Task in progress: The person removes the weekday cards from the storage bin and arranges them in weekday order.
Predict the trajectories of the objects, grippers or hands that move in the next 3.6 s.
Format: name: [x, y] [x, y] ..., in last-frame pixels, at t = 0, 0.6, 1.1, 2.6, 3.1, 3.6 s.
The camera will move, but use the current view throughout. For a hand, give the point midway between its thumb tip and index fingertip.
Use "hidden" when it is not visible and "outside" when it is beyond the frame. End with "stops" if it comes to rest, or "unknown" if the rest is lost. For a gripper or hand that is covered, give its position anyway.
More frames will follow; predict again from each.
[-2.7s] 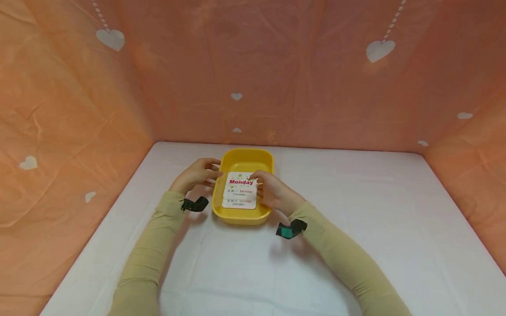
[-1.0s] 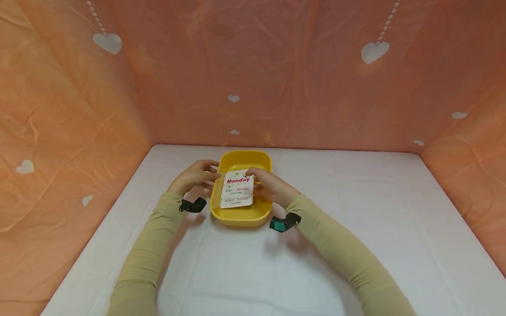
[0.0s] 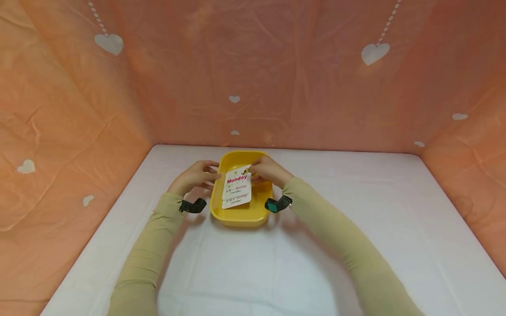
Monday flashcard: [237, 181] [237, 180] [237, 181] [244, 173] [248, 168] [259, 163]
right hand: [246, 170] [245, 170] [244, 172] [252, 168] [257, 163] [268, 157]

